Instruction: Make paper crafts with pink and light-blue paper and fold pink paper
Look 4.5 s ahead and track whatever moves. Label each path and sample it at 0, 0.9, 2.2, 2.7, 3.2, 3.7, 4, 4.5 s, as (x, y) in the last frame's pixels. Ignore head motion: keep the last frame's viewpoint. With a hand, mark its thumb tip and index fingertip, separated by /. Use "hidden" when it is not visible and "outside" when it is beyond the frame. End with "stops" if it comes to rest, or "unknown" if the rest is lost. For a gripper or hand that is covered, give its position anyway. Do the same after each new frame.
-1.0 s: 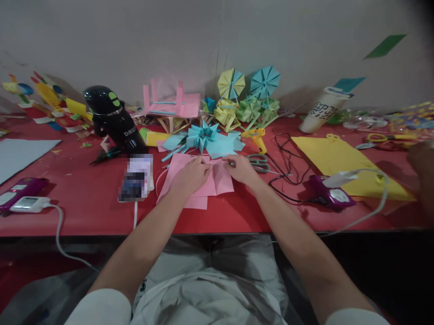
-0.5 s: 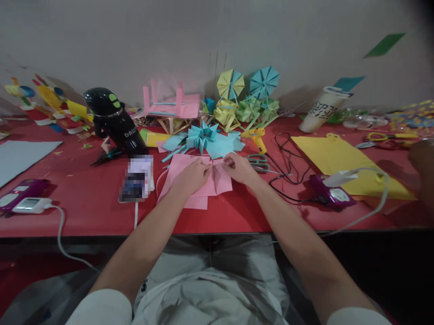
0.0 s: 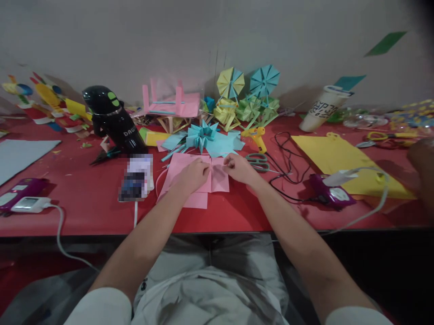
pink paper strip: (204, 180) (204, 178) (203, 166) (203, 165) (208, 162) (215, 158) (219, 159) (218, 153)
small pink paper piece: (220, 175) (219, 172) (218, 164) (221, 159) (224, 153) hidden hidden hidden
left hand: (208, 167)/(208, 175) (207, 168)/(206, 176) (205, 166)/(204, 167) (207, 166)/(204, 166) unknown
right hand: (223, 168)/(226, 166) (223, 170)/(226, 167) (219, 173)/(228, 169) (226, 168)/(230, 164) (232, 151)/(233, 151) (222, 154)/(224, 159) (225, 150)/(230, 159) unknown

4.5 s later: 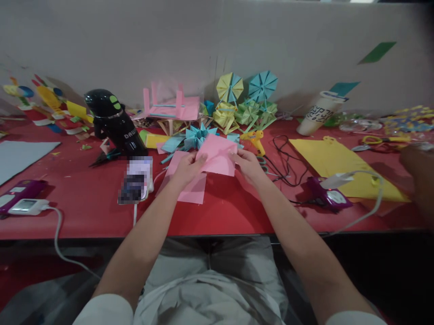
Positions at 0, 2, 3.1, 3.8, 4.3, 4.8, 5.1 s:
pink paper strip: (218, 155) (214, 170) (214, 180) (216, 180) (219, 172) (219, 165) (223, 164)
left hand: (208, 154)/(207, 161) (216, 167)/(213, 163) (217, 165)/(210, 161) (212, 157)/(208, 162) (213, 159)/(210, 166) (216, 161)/(209, 168) (220, 170)/(215, 170)

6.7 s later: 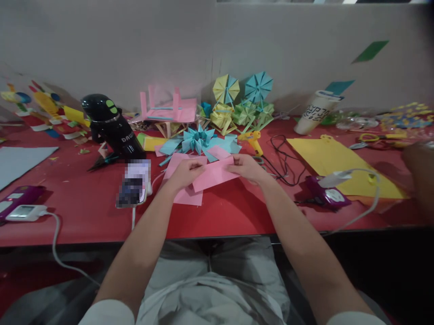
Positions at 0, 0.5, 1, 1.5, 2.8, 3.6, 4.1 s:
pink paper strip: (215, 174) (217, 188) (207, 179) (209, 176) (225, 159) (215, 173) (215, 173)
left hand: (205, 169)/(206, 171) (215, 179)/(215, 181) (198, 169)/(200, 172) (204, 166)/(205, 166) (190, 160)/(190, 161) (209, 168)/(208, 166) (203, 162)/(207, 161)
right hand: (223, 170)/(224, 165) (217, 178)/(214, 180) (231, 170)/(232, 173) (217, 168)/(215, 171) (239, 151)/(236, 155) (218, 167)/(218, 168) (225, 163)/(217, 161)

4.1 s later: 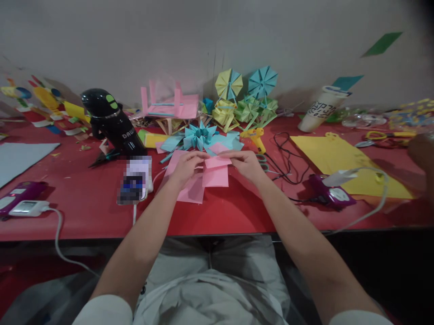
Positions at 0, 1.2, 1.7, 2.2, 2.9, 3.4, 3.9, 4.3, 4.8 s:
pink paper strip: (216, 171) (215, 170) (215, 172) (218, 181) (218, 178) (218, 176) (213, 178) (212, 177) (211, 171)
left hand: (204, 159)/(208, 158) (209, 162)/(211, 157) (210, 165)/(211, 158) (212, 173)/(216, 169) (211, 171)/(215, 168) (209, 170)/(212, 168) (207, 163)/(204, 167) (206, 162)/(204, 167) (204, 157)/(203, 161)
right hand: (227, 160)/(219, 159) (218, 167)/(216, 161) (218, 168)/(216, 162) (215, 167)/(217, 168) (218, 163)/(220, 167) (220, 163)/(222, 167) (217, 166)/(220, 172) (217, 163)/(222, 171) (214, 170)/(219, 170)

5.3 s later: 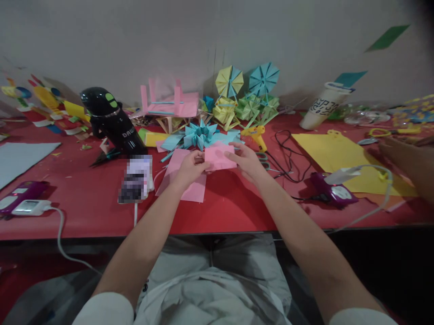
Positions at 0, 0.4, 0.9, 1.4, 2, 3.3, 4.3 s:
pink paper strip: (220, 158) (215, 154) (214, 158) (215, 158) (217, 165) (213, 166) (213, 165)
right hand: (223, 154)/(225, 145) (218, 161)/(222, 162) (218, 161)/(221, 163) (221, 159)/(220, 157) (222, 159)/(216, 155) (217, 163)/(222, 171) (220, 163)/(215, 165)

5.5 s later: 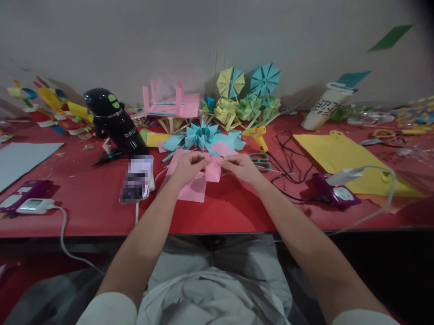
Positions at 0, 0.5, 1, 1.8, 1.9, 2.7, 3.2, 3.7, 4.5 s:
pink paper strip: (213, 169) (212, 171) (216, 167) (217, 161) (216, 162) (215, 165) (213, 162) (216, 160) (220, 166)
left hand: (214, 160)/(207, 165) (210, 158)/(203, 165) (218, 160)/(208, 168) (218, 159)/(209, 167) (217, 162)/(208, 168) (215, 160)/(217, 156) (210, 164)/(212, 152) (208, 159)/(203, 156) (213, 170)/(218, 158)
right hand: (218, 162)/(218, 169) (216, 164)/(218, 172) (219, 161)/(223, 169) (221, 156)/(224, 165) (220, 158)/(221, 164) (218, 161)/(219, 164) (220, 157)/(226, 155) (226, 151)/(227, 154) (230, 152)/(232, 154)

